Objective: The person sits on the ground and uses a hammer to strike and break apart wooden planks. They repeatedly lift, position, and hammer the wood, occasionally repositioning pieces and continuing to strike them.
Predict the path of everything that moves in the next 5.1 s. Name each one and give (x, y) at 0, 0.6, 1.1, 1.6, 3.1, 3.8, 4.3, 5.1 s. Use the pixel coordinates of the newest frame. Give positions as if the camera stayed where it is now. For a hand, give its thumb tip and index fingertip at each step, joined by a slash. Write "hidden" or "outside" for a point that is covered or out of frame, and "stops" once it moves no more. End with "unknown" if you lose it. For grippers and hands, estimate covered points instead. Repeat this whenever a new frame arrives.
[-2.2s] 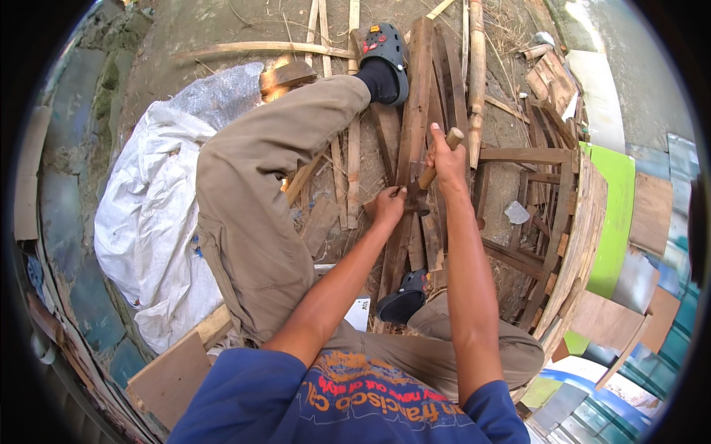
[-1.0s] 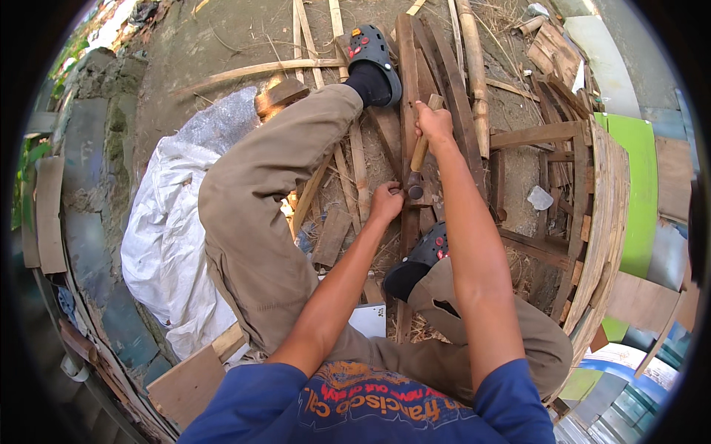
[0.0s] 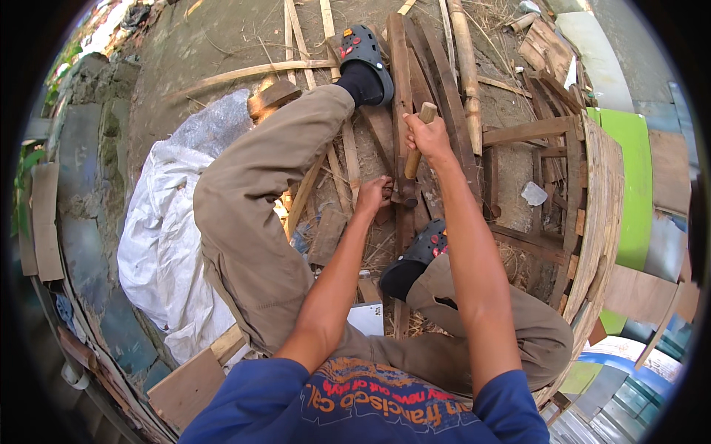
claw hammer with wooden handle: (413, 159) hidden hidden (396, 207) (427, 233) (446, 222) (446, 225) (421, 222)
long dark wooden plank: (401, 144) (401, 144) (401, 144) (401, 144) (401, 144) (399, 197) (393, 168) (284, 77)
flat small reddish wooden block: (402, 199) (378, 205) stops
left hand: (384, 175)/(389, 179) (378, 133)/(397, 130) (377, 131)/(386, 135) (387, 166)/(402, 167) (345, 168)/(319, 171) (402, 218)/(389, 212) (378, 97)/(393, 97) outside
right hand: (403, 114)/(407, 125) (397, 102)/(387, 122) (364, 101)/(363, 107) (369, 169)/(367, 168) (466, 200)/(454, 221) (463, 218)/(460, 216) (459, 224)/(457, 227) (431, 223)/(428, 219)

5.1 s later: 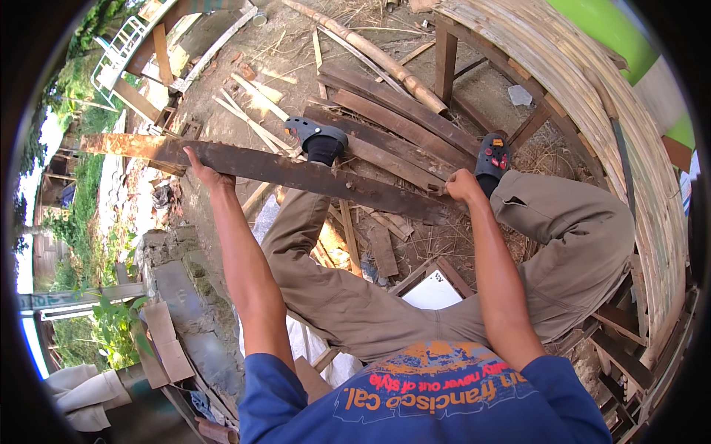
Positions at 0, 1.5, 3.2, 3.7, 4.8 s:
claw hammer with wooden handle: (443, 191) (438, 185) (397, 190) (392, 186) (391, 162)
long dark wooden plank: (272, 169) (248, 116) (199, 57) (239, 84) (288, 79)
left hand: (186, 148)/(210, 138) (221, 94)/(228, 100) (258, 80)/(247, 80) (238, 66)/(224, 70) (248, 30)/(239, 38)
right hand: (450, 185)/(448, 185) (431, 197)/(443, 199) (387, 195)/(397, 197) (380, 190)/(390, 193) (373, 174)/(383, 174)

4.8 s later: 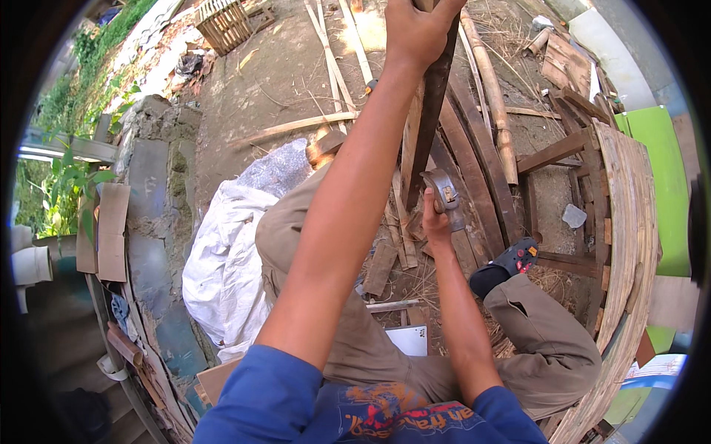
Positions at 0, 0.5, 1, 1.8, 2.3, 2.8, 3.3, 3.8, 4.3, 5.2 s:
claw hammer with wooden handle: (440, 200) (426, 209) (416, 207) (428, 192) (442, 194) (437, 183) (430, 194) (432, 190) (436, 208) (448, 265)
long dark wooden plank: (437, 67) (440, 65) (379, 55) (388, 58) (396, 67) (387, 67) (397, 49) (404, 48) (415, 46) (327, 32)
left hand: outside outside outside outside outside outside (430, 1)/outside (446, 7)/outside (453, 12)/outside (290, 10)/(346, 15)
right hand: (418, 199)/(424, 203) (416, 211)/(419, 217) (411, 208)/(420, 207) (418, 190)/(422, 188) (433, 202)/(447, 193) (427, 199)/(443, 179) (427, 204)/(440, 186) (428, 203)/(443, 183) (429, 220)/(442, 206) (442, 275)/(453, 270)

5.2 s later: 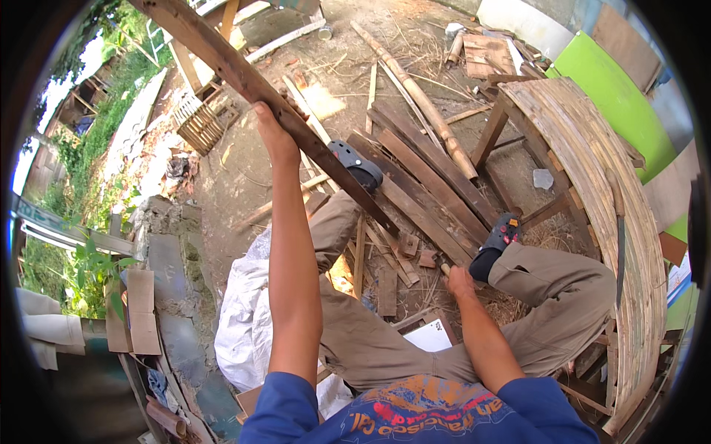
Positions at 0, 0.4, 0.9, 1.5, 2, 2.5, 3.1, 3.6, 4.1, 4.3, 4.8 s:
claw hammer with wooden handle: (447, 270) (443, 281) (437, 294) stops
long dark wooden plank: (278, 113) (251, 91) (291, 101) (272, 120) (295, 157) (277, 163) (282, 148) (350, 158) (396, 167) (406, 177) (400, 180)
left hand: (252, 105)/(286, 97) (234, 113)/(281, 87) (260, 145)/(337, 77) (244, 156)/(308, 100) (199, 166)/(249, 131) (193, 149)/(237, 122) (238, 75)/(251, 87) (299, 93)/(316, 106) (365, 126)/(370, 140) (371, 167)/(376, 177) (409, 245)/(403, 249)
right hand: (444, 279)/(453, 272) (388, 217)/(374, 234) (501, 154)/(463, 131) (481, 149)/(452, 126) (412, 186)/(388, 191) (447, 188)/(438, 195) (428, 253)/(425, 253) (432, 287)/(444, 268) (452, 288)/(467, 282) (446, 277)/(460, 278) (442, 287)/(457, 285)

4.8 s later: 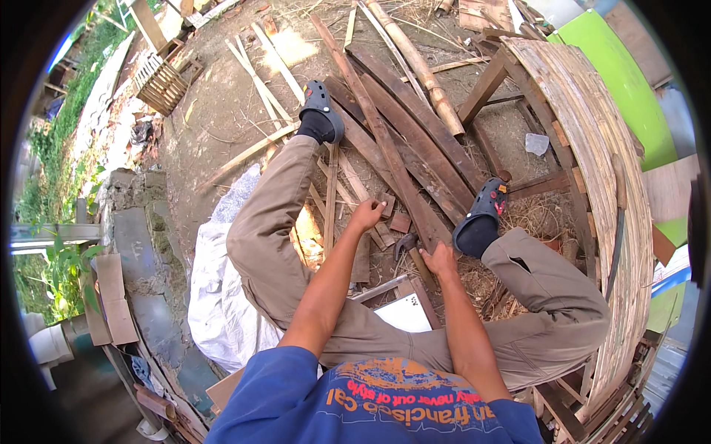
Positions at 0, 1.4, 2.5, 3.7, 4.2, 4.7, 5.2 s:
claw hammer with wooden handle: (417, 258) (416, 257) (412, 262) (456, 256) (460, 277) (471, 270) (460, 269)
long dark wooden plank: (378, 131) (403, 165) stops
thick small wooden block: (386, 204) (386, 207) (383, 207) (363, 211) stops
flat small reddish wooden block: (400, 222) (400, 222) (400, 222) (400, 222) (398, 222) (435, 242) (436, 241)
left hand: (386, 203)/(379, 206) (393, 215)/(383, 211) (390, 221)/(370, 201) (376, 231)/(368, 203) (390, 231)/(395, 211) (430, 254)/(432, 226) (437, 245)/(419, 224)
right hand: (421, 251)/(437, 248) (420, 255)/(429, 256) (414, 272)/(423, 268) (454, 263)/(449, 261) (458, 276)/(450, 271) (469, 266)/(465, 257) (457, 265)/(452, 259)

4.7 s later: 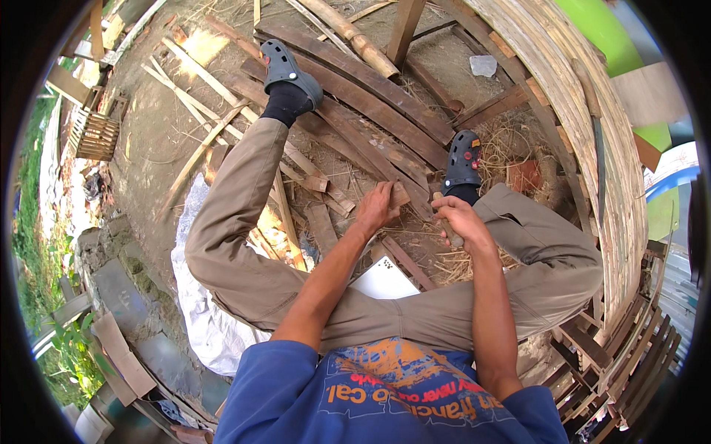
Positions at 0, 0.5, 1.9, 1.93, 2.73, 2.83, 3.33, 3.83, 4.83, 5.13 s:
claw hammer with wooden handle: (443, 216) (431, 219) (444, 200) (443, 201) (441, 201) (439, 202) (437, 204) (430, 204) (427, 170) (405, 159)
thick small wooden block: (317, 183) (317, 183) (390, 191) (393, 193) (400, 197) (406, 191) (406, 191) (403, 192) (407, 192) (408, 198)
flat small reddish wooden block: (398, 195) (401, 193) (384, 219) (384, 219) hidden hidden hidden hidden hidden hidden
right hand: (439, 213)/(434, 204) (426, 215)/(420, 209) (441, 206)/(441, 191) (439, 206)/(440, 191) (435, 205)/(439, 187) (434, 206)/(437, 187) (432, 207)/(436, 190) (427, 206)/(421, 196) (408, 133)/(419, 153) (380, 137)/(389, 149)

